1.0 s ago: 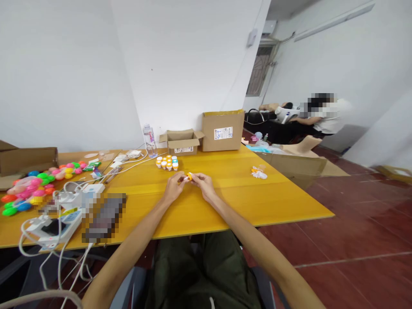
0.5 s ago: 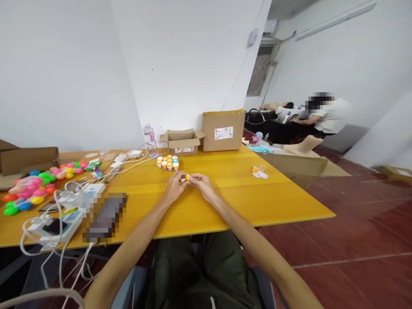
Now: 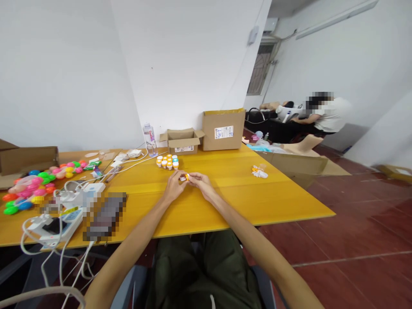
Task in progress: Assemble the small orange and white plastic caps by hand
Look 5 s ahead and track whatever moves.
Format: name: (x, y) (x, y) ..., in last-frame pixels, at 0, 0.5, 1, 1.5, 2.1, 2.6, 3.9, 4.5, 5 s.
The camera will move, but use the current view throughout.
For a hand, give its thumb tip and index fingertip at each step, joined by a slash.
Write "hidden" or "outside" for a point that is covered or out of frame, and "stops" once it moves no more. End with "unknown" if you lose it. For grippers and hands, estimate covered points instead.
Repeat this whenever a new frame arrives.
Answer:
small orange and white plastic cap: (185, 177) (186, 178) (179, 172) (176, 174) (181, 179) stops
left hand: (187, 181)/(188, 176) (187, 181)/(189, 177) (182, 174)/(180, 169) (179, 178)/(178, 172) (186, 184)/(185, 176) (185, 179)/(185, 177) (185, 176)/(186, 180) (184, 174)/(183, 182) (184, 174)/(182, 183)

